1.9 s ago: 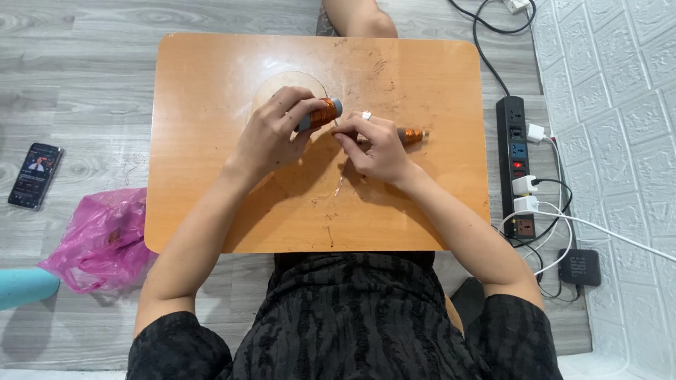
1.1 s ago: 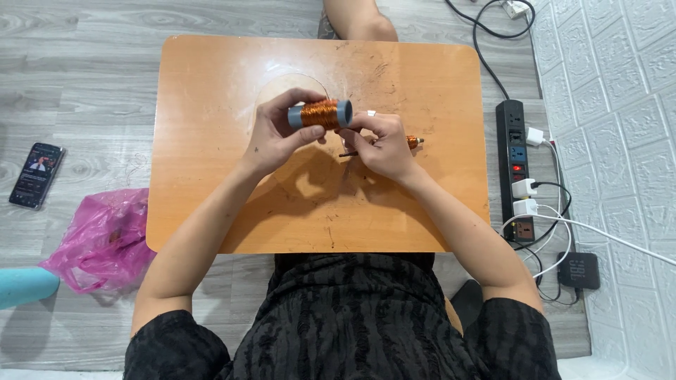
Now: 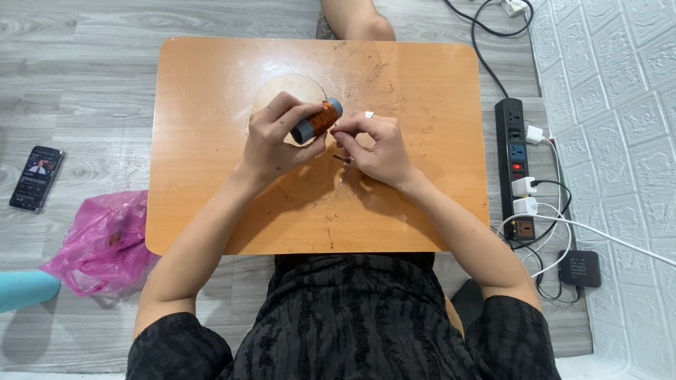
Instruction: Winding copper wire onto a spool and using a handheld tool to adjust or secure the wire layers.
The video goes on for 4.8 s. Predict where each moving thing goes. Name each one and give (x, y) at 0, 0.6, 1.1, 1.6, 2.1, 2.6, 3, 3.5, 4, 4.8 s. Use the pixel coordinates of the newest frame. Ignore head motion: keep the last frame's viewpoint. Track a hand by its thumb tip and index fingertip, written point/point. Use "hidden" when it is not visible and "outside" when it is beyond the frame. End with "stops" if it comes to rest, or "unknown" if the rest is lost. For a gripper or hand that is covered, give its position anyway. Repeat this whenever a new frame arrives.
gray tube spool wound with copper wire: (317, 120) (326, 111) (330, 115) (340, 126) (348, 127) (341, 124) (336, 122) (348, 120) (348, 116) (386, 87)
motor armature with copper windings and metal shaft: (368, 168) (324, 231) (290, 229) (279, 255) (237, 302) (237, 302) (237, 302) (237, 302) hidden hidden
left hand: (328, 129)/(321, 109) (328, 120)/(324, 95) (331, 126)/(325, 98) (344, 138)/(341, 112) (351, 134)/(350, 117) (343, 131)/(344, 115) (343, 131)/(331, 109) (187, 333)/(193, 341) (253, 295)/(266, 286) (237, 310)/(242, 319)
right hand: (337, 132)/(333, 133) (344, 121)/(338, 119) (353, 110)/(350, 109) (357, 106)/(354, 108) (367, 95)/(367, 103) (356, 116)/(352, 115) (345, 128)/(341, 105) (352, 129)/(356, 104) (347, 129)/(354, 101) (378, 94)/(395, 67)

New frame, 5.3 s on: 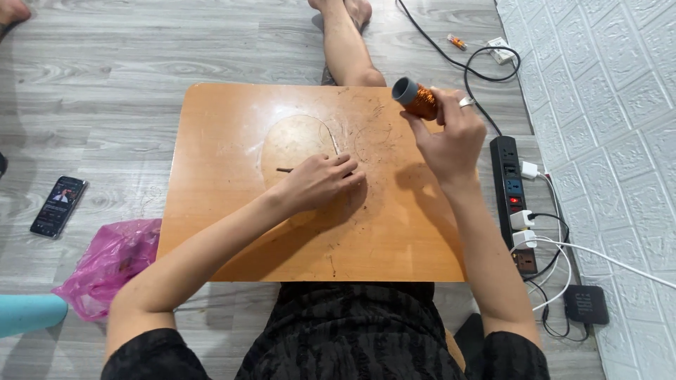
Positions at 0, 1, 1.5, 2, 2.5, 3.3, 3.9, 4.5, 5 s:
gray tube spool wound with copper wire: (420, 101) (405, 116) (356, 149) (341, 157) (325, 143) (344, 173) (332, 155) (351, 192) (333, 152)
motor armature with copper windings and metal shaft: (315, 174) (354, 196) (347, 199) stops
left hand: (350, 176)/(357, 172) (346, 203)/(364, 207) (363, 168)/(345, 118) (354, 165)/(346, 139) (336, 151)/(326, 126) (349, 183)/(349, 164) (340, 162)/(326, 150) (353, 203)/(352, 173) (335, 158)/(327, 139)
right hand: (400, 111)/(428, 91) (393, 127)/(414, 106) (358, 155)/(364, 134) (352, 159)/(342, 143) (347, 169)/(341, 167) (358, 160)/(365, 166) (348, 175)/(351, 179) (372, 153)/(371, 157) (349, 183)/(346, 185)

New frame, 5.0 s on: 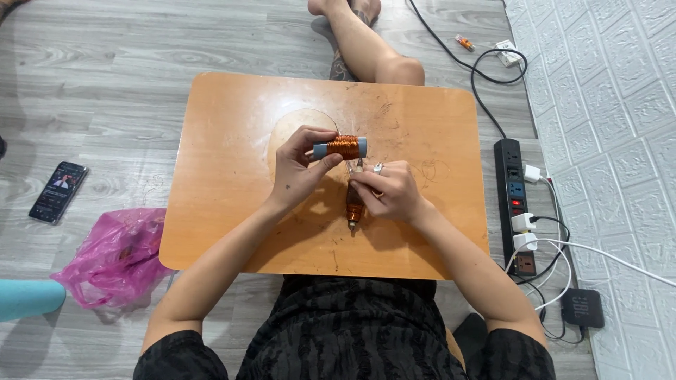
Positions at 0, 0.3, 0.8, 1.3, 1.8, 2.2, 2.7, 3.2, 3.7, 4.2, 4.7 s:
gray tube spool wound with copper wire: (341, 148) (356, 172) (346, 159) (345, 147) (361, 177) (353, 168) (346, 153) (339, 156) (338, 156) (339, 157) (332, 150)
left hand: (344, 154)/(336, 135) (354, 180)/(353, 142) (357, 169)/(347, 143) (345, 155)/(327, 138) (357, 181)/(356, 150) (356, 175)/(356, 159) (349, 164)/(335, 150) (345, 160)/(325, 149) (344, 161)/(324, 143) (344, 161)/(325, 145) (339, 152)/(321, 136)
right hand: (356, 179)/(354, 181) (357, 171)/(357, 181) (364, 167)/(364, 173) (354, 175)/(353, 183) (367, 155)/(366, 160) (368, 159)/(369, 164) (354, 167)/(353, 167) (355, 166)/(354, 166) (360, 159)/(360, 160) (358, 166)/(357, 168) (370, 157)/(372, 157)

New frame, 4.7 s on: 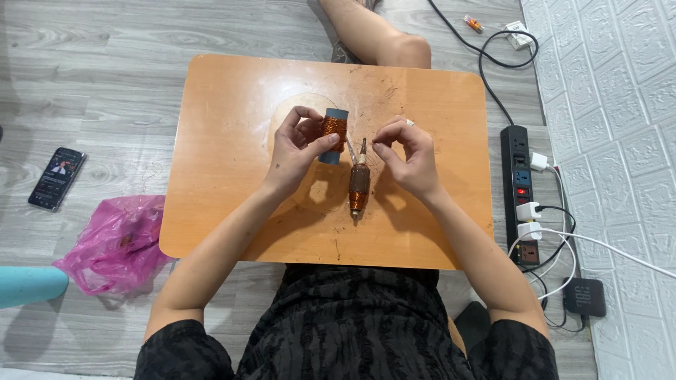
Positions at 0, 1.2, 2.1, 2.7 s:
gray tube spool wound with copper wire: (333, 135) (271, 95) (179, 71) (205, 72)
left hand: (340, 138)/(322, 120) (268, 91)/(251, 89) (181, 69)/(156, 67) (212, 73)/(182, 61)
right hand: (373, 143)/(375, 142) (409, 141)/(407, 144) (431, 112)/(432, 99) (461, 103)/(467, 86)

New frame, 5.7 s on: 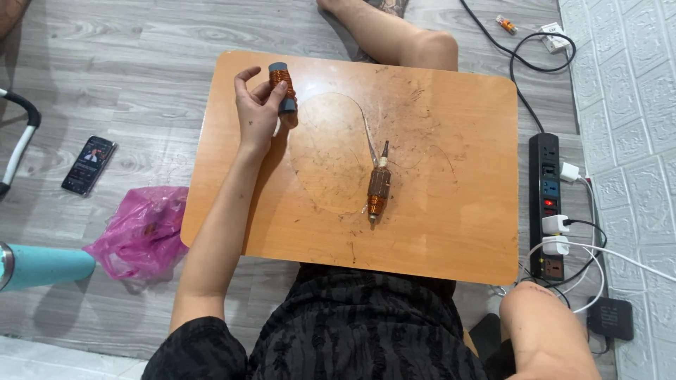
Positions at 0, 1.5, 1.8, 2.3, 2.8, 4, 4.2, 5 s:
gray tube spool wound with copper wire: (282, 89) (313, 78) (348, 106) (371, 122) (387, 148) (389, 150) (392, 148) (389, 144)
left hand: (282, 87)/(259, 69) (317, 77)/(288, 56) (363, 112)/(327, 83) (372, 128)/(363, 99) (384, 155)/(385, 127) (384, 162)/(389, 136) (382, 155)/(399, 142) (384, 156)/(379, 116)

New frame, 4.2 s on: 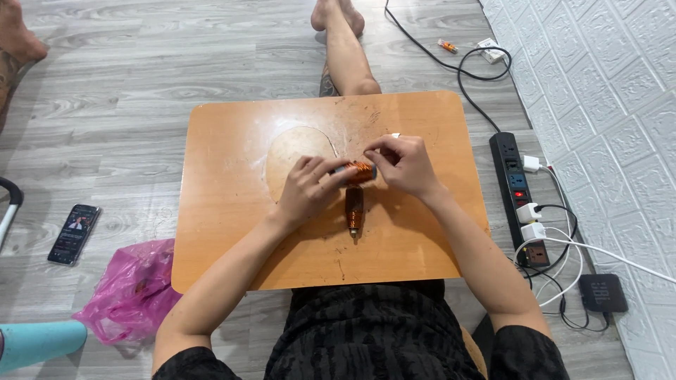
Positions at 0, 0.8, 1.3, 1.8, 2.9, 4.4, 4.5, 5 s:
gray tube spool wound with copper wire: (355, 173) (349, 170) (356, 181) (347, 167) (345, 163) (333, 174) stops
left hand: (348, 181)/(358, 166) (348, 181)/(335, 147) (348, 184)/(350, 173) (344, 180)/(335, 165) (335, 168)/(331, 147) (345, 186)/(339, 159) (344, 184)/(342, 159) (345, 185)/(340, 168)
right hand: (369, 153)/(368, 152) (354, 171)/(351, 168) (356, 159)/(359, 162) (345, 174)/(348, 175) (350, 171)/(349, 179) (354, 168)/(353, 169) stops

